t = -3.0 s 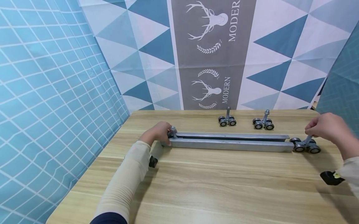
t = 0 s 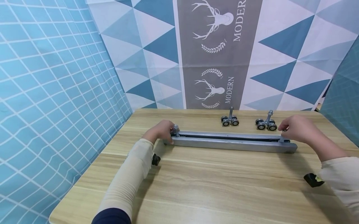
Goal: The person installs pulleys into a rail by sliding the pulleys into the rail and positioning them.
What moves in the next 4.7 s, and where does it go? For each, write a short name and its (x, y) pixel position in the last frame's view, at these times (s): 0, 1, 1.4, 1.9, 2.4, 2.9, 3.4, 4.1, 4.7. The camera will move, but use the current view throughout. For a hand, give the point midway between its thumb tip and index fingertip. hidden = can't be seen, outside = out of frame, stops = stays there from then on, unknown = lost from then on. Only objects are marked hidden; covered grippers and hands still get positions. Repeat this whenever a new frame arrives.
metal four-wheel pulley with bolt: (282, 140) (273, 140) (271, 139) (268, 139) (264, 139) (260, 138) (256, 138) (253, 138) (249, 138)
right hand: (281, 134) (271, 134) (270, 134) (266, 134) (261, 133) (257, 133) (254, 133) (250, 133) (246, 133)

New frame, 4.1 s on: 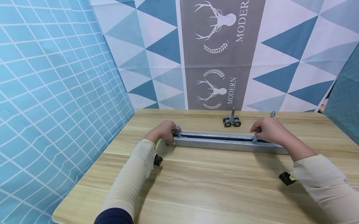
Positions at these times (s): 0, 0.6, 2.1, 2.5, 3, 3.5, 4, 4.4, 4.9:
metal four-wheel pulley with bolt: (255, 139) (251, 139) (240, 138) (238, 138) (235, 137) (232, 137) (227, 137) (227, 137) (222, 137)
right hand: (252, 134) (248, 133) (237, 133) (235, 133) (231, 133) (228, 133) (223, 132) (223, 133) (218, 132)

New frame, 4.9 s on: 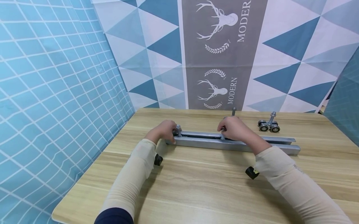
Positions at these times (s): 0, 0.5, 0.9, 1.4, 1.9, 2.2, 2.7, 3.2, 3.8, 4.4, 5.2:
metal four-wheel pulley with bolt: (223, 137) (219, 136) (215, 136) (212, 136) stops
right hand: (219, 132) (214, 132) (211, 131) (207, 131) (205, 131) (205, 131) (205, 132) (205, 127) (221, 116) (227, 111) (230, 112)

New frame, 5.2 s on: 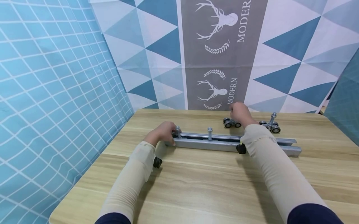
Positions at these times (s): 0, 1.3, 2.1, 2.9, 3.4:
metal four-wheel pulley with bolt: (232, 122) (234, 127) (242, 126) (260, 130) (281, 135)
right hand: (231, 113) (232, 118) (238, 114) (256, 118) (276, 122)

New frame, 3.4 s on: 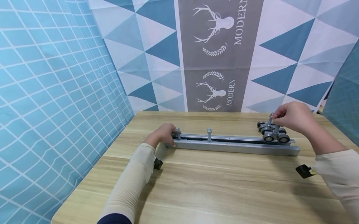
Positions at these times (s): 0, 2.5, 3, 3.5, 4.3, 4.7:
metal four-wheel pulley with bolt: (276, 134) hidden hidden (301, 147) (295, 146) (292, 144)

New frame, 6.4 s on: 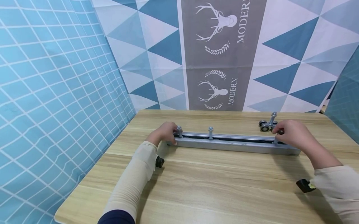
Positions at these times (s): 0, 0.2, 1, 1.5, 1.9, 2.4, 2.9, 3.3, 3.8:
metal four-wheel pulley with bolt: (275, 141) (274, 141) (268, 141) (263, 141) (259, 140) (256, 140) (251, 140) stops
right hand: (274, 136) (273, 136) (267, 136) (261, 136) (257, 135) (254, 135) (249, 135) stops

